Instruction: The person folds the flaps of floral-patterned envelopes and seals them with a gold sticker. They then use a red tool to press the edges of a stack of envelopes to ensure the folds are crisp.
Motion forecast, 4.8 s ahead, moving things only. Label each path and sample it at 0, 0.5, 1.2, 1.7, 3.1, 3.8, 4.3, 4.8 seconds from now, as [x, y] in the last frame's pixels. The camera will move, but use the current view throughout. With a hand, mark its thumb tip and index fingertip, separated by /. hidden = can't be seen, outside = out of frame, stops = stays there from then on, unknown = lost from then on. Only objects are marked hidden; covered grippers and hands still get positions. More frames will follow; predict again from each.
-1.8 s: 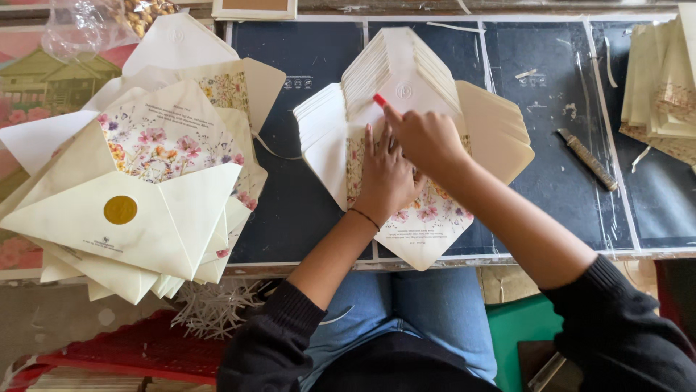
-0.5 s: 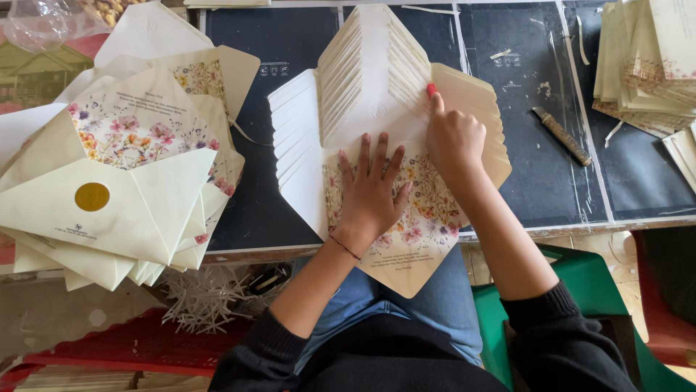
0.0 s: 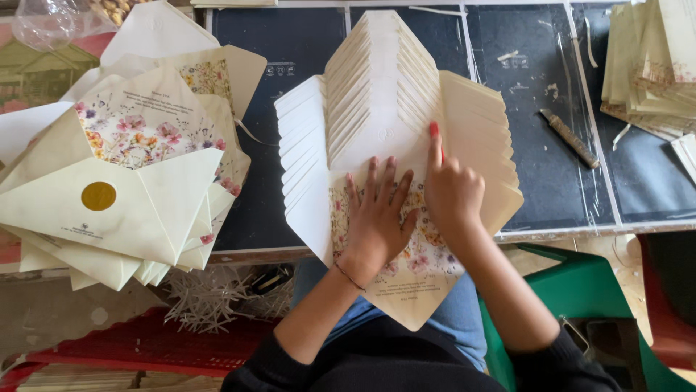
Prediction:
stack of unfolded floral envelopes: [394, 172] [394, 175] [400, 187] stops
red creasing tool: [434, 131] [417, 148] [358, 146] [522, 120] [521, 139] stops
left hand: [419, 210]/[411, 173] [422, 221]/[411, 183] [424, 241]/[414, 209] [430, 236]/[421, 196] stops
right hand: [442, 171]/[437, 131] [432, 187]/[418, 144] [383, 182]/[368, 156] [526, 138]/[539, 118] [399, 143]/[404, 133] [396, 132]/[399, 128] [399, 130]/[398, 127] [398, 120]/[399, 118]

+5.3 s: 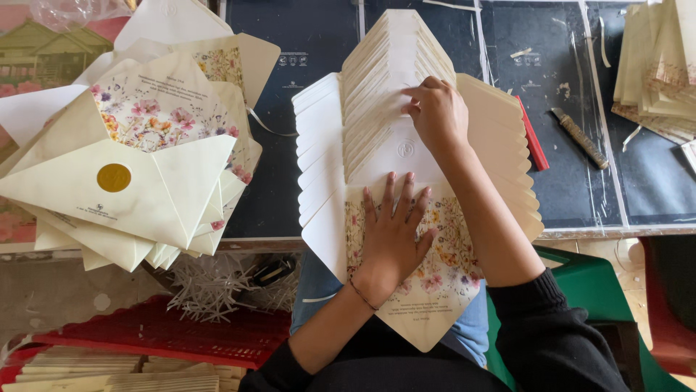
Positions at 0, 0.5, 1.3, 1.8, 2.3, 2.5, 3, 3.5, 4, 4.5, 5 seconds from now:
stack of unfolded floral envelopes: [411, 177] [410, 175] [410, 177] [410, 170] [412, 172] [413, 172] [408, 170] [379, 94] [380, 97] [377, 106] [381, 119]
red creasing tool: [533, 136] [533, 136] [533, 136] [533, 136] [533, 136] [533, 136] [533, 136] [532, 95] [531, 54] outside outside
left hand: [436, 229]/[428, 189] [435, 225]/[428, 186] [434, 222]/[426, 183] [434, 215]/[427, 175] [435, 214]/[427, 176] [435, 213]/[428, 174] [424, 172]/[430, 120] [390, 129]/[392, 44] [386, 132]/[391, 30] [367, 87]/[394, 34] [374, 119]/[400, 64]
right hand: [408, 108]/[406, 102] [410, 102]/[408, 100] [409, 89]/[408, 94] [407, 76]/[405, 66] [404, 78]/[410, 77] [406, 76]/[409, 77] [427, 40]/[435, 42] outside [528, 91]/[538, 89] outside [342, 3]/[339, 1]

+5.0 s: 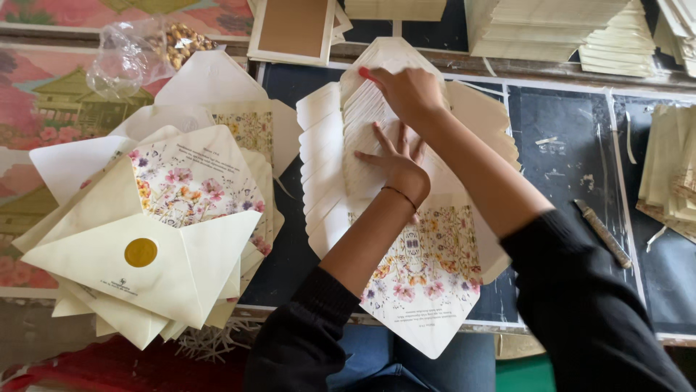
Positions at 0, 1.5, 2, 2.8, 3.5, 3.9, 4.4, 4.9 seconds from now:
stack of unfolded floral envelopes: [405, 194] [408, 204] [414, 204] [409, 204] [408, 207] [407, 207] [409, 212] [411, 203]
red creasing tool: [367, 74] [512, 125] stops
left hand: [398, 196]/[429, 144] [416, 245]/[429, 162] [411, 208]/[437, 162] [411, 206]/[437, 164] [406, 216]/[434, 170] [417, 245]/[427, 170] [420, 252]/[427, 151] [424, 255]/[431, 156]
right hand: [378, 84]/[375, 79] [443, 120]/[441, 108] [432, 110]/[439, 97] [430, 78]/[438, 75] [431, 75]/[432, 66] [422, 76]/[428, 60] [421, 81]/[423, 64] [427, 66]/[438, 62]

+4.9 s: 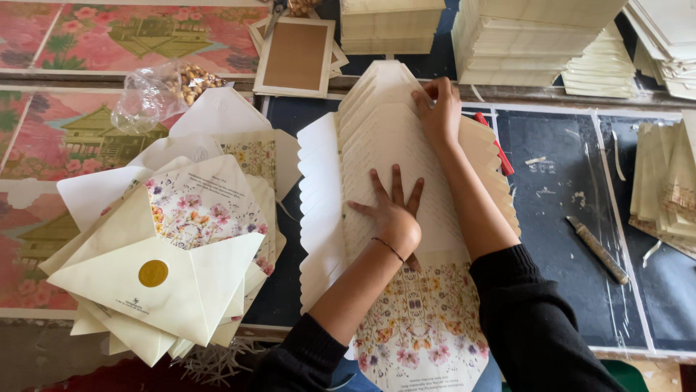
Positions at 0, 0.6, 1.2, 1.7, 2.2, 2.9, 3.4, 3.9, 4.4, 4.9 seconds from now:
stack of unfolded floral envelopes: [405, 223] [402, 232] [402, 223] [402, 227] [402, 227] [404, 228] [403, 223] [397, 236] [402, 227] [399, 221]
worn metal utility knife: [598, 250] [598, 250] [580, 249] [474, 226] [436, 220] [409, 192] hidden hidden hidden hidden
bunch of white tape backing strips: hidden hidden hidden hidden hidden [392, 193] [400, 185] [461, 158] [416, 161] [460, 73]
left hand: [418, 274]/[421, 178] [419, 276]/[422, 181] [413, 269]/[407, 210] [418, 296]/[416, 231] [441, 327]/[419, 232] [439, 330]/[416, 238] [440, 320]/[417, 236] [411, 247]/[410, 211] [408, 275]/[399, 202] [426, 290]/[396, 200]
right hand: [415, 94]/[425, 91] [412, 104]/[420, 75] [583, 263]/[589, 241] [472, 241]/[471, 215] [437, 233]/[442, 217] [407, 206]/[407, 191] [423, 204]/[424, 183] [487, 187]/[483, 161] [428, 172]/[431, 159] [479, 95]/[482, 76]

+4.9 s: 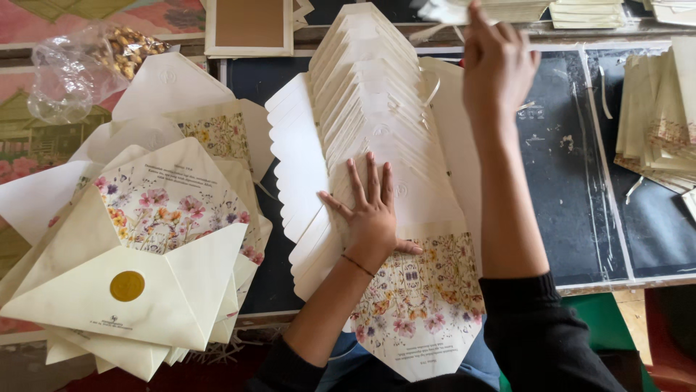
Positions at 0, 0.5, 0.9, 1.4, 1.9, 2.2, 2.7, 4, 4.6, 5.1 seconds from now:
bunch of white tape backing strips: [444, 11] [371, 117] [446, 81] [405, 118] [383, 121] [425, 95] [401, 96] [368, 22] [307, 71] [384, 92]
left hand: [423, 254]/[384, 165] [414, 254]/[385, 166] [422, 257]/[387, 168] [422, 257]/[387, 165] [422, 258]/[386, 166] [425, 255]/[386, 165] [423, 255]/[386, 166] [429, 256]/[386, 162] [427, 256]/[387, 166] [430, 255]/[389, 179]
right hand: [466, 37]/[468, 13] [390, 127]/[390, 108] [468, 105]/[472, 77] [425, 137]/[427, 120] [398, 137]/[398, 117] [451, 116]/[453, 93] [422, 107]/[423, 88] [390, 32]/[385, 31] [323, 59]/[317, 50] [415, 91]/[381, 80]

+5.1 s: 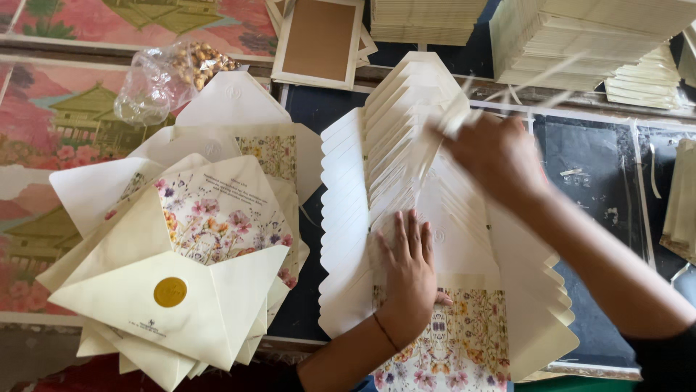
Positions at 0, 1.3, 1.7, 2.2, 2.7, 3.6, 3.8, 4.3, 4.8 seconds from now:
stack of unfolded floral envelopes: [433, 229] [439, 236] [437, 235] [440, 242] [438, 245] [438, 245] [438, 245] [435, 248] [427, 235]
worn metal utility knife: hidden hidden hidden hidden outside [663, 376] [621, 371] stops
bunch of white tape backing strips: [435, 136] [409, 284] [385, 229] [629, 189] [400, 361] [228, 375] stops
left hand: [454, 304]/[425, 221] [450, 349]/[443, 314] [459, 367]/[452, 316] [468, 376]/[456, 322] outside [212, 388]/[154, 373] outside [446, 319]/[438, 279] [438, 318]/[430, 277]
right hand: [467, 141]/[437, 126] [443, 279]/[407, 265] [399, 243]/[381, 220] [605, 204]/[599, 218] outside [639, 310]/[635, 298] [618, 288]/[656, 267] [550, 191]/[561, 167] [500, 173]/[511, 156]

